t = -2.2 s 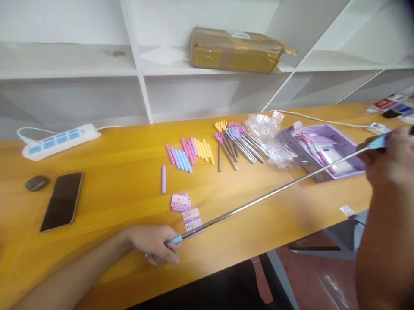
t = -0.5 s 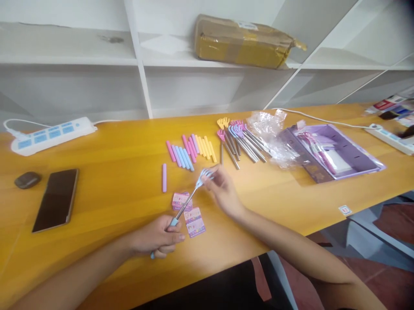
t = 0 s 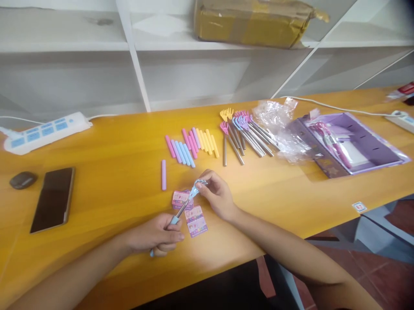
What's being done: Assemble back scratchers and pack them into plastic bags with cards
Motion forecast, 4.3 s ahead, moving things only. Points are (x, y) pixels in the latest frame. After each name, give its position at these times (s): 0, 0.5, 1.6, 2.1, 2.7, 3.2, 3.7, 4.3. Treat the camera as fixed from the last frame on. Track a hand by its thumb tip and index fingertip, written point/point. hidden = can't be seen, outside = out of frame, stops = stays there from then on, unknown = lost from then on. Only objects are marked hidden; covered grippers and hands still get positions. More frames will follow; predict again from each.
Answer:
blue telescopic back scratcher: (181, 211) (181, 212) (269, 178) (262, 181) (254, 182) (172, 218) (176, 211) (178, 209)
left hand: (186, 236)/(170, 229) (186, 239)/(171, 231) (189, 262)/(174, 245) (184, 266)/(171, 248) (184, 264)/(170, 248) (184, 232)/(170, 228) stops
right hand: (198, 184)/(200, 185) (197, 184)/(199, 187) (380, 106)/(385, 125) (367, 118)/(367, 112) (345, 126)/(350, 115) (199, 181)/(194, 181) (200, 178)/(195, 178) (202, 178)/(198, 176)

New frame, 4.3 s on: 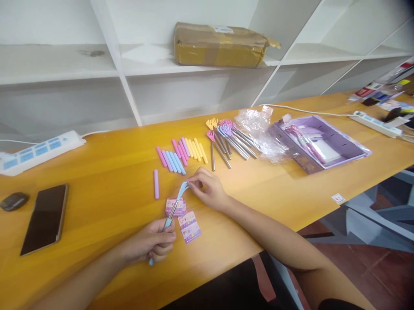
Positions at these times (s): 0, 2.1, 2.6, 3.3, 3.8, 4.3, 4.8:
blue telescopic back scratcher: (171, 216) (148, 196) (157, 194) (188, 154) (187, 202) (184, 194) (180, 196)
clear plastic bag: hidden hidden (123, 189) (105, 192) (108, 195) (113, 195) (116, 194)
left hand: (177, 236)/(165, 234) (148, 204)/(154, 189) (163, 215)/(164, 207) (144, 199)/(143, 210) (143, 194)/(140, 207) (143, 195)/(143, 204) (144, 196)/(144, 203)
right hand: (191, 184)/(187, 183) (242, 121)/(234, 117) (159, 200)/(146, 179) (183, 148)/(179, 158) (194, 204)/(198, 210) (190, 196)/(195, 201) (187, 199)/(194, 203)

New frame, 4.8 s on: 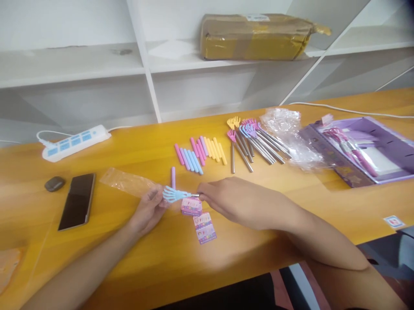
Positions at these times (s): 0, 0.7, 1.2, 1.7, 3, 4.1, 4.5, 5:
blue telescopic back scratcher: (199, 195) (200, 198) (190, 194) (185, 194) (155, 187) (152, 183) (156, 183) (157, 182)
clear plastic bag: (137, 186) (136, 188) (137, 181) (129, 185) (147, 181) (149, 181) (153, 180) (155, 181)
left hand: (163, 191)/(161, 198) (164, 191)/(167, 194) (165, 190)/(164, 196) (165, 193)/(163, 194) (177, 204)/(177, 203) (170, 194)/(173, 196) (169, 195)/(174, 200) (168, 193)/(172, 197)
right hand: (207, 199)/(213, 204) (209, 201)/(206, 205) (188, 197)/(192, 191) (210, 196)/(215, 201) (185, 211)/(189, 201) (179, 215)/(182, 200) (181, 212)/(183, 210) (182, 212)/(181, 208)

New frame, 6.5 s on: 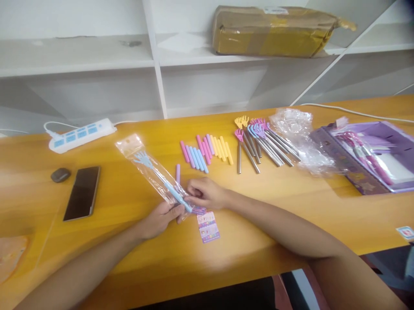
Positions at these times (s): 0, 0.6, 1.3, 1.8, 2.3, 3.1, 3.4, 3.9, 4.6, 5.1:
blue telescopic back scratcher: (165, 183) (165, 188) (165, 186) (167, 185) (165, 187) (177, 229) (185, 255) (187, 257) (187, 258) (191, 258)
clear plastic bag: (155, 174) (156, 180) (155, 178) (158, 177) (154, 178) (172, 220) (184, 248) (186, 248) (186, 248) (190, 246)
pink and purple label card: (194, 204) (194, 204) (194, 204) (194, 204) (194, 204) (194, 204) (194, 204) (196, 201) (199, 192) (204, 189)
right hand: (185, 201)/(197, 196) (188, 210)/(196, 205) (187, 206)/(190, 213) (187, 202)/(191, 210) (187, 206)/(194, 210) (195, 268)/(207, 258) (196, 213)/(201, 203) (199, 204)/(200, 194) (204, 192)/(206, 193) (210, 190)/(211, 186)

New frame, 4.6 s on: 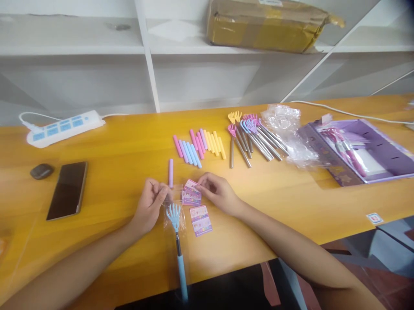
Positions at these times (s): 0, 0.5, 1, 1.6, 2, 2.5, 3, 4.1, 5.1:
blue telescopic back scratcher: (179, 252) (183, 252) (186, 250) (187, 250) (188, 249) (189, 248) (190, 248) (193, 247) (195, 246)
clear plastic bag: (179, 243) (182, 241) (185, 242) (187, 241) (188, 241) (188, 241) (190, 241) (192, 239) (195, 237)
pink and purple label card: (191, 187) (197, 184) (196, 174) (198, 181) (193, 183) (196, 180) stops
left hand: (166, 188)/(158, 194) (175, 197)/(178, 182) (179, 212)/(181, 181) (181, 220)/(181, 193) (182, 223)/(186, 190) (181, 224)/(189, 197) (182, 225)/(186, 187) (175, 225)/(189, 186) (170, 213)/(194, 185)
right hand: (197, 187)/(199, 188) (203, 184)/(204, 181) (205, 182)/(196, 180) (204, 185)/(205, 179) (204, 184)/(202, 182) (207, 182)/(205, 180) (209, 180)/(209, 180) (208, 181)/(209, 180) (206, 183)/(206, 182)

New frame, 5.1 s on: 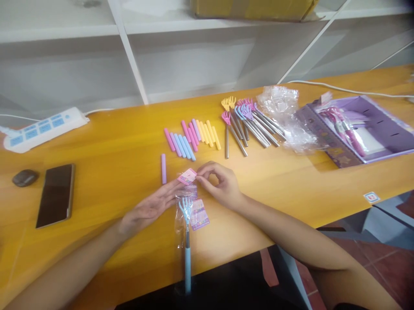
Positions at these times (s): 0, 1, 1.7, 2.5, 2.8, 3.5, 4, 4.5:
blue telescopic back scratcher: (188, 245) (186, 244) (186, 244) (187, 245) (186, 246) (185, 250) (184, 251) (181, 251)
pink and purple label card: (188, 177) (186, 182) (183, 187) (185, 188) (183, 189) (181, 192) (181, 194) (176, 196)
left hand: (159, 214)/(185, 181) (161, 204)/(182, 176) (159, 203)/(178, 173) (159, 202)/(176, 172) (157, 200)/(176, 173) (158, 199)/(178, 177) (160, 200)/(178, 178) (166, 191)/(176, 180)
right hand: (198, 178)/(199, 177) (198, 184)/(193, 181) (196, 188)/(188, 182) (199, 191)/(185, 185) (197, 198)/(182, 194) (196, 202)/(181, 197) (196, 204)/(182, 191) (196, 208)/(179, 197)

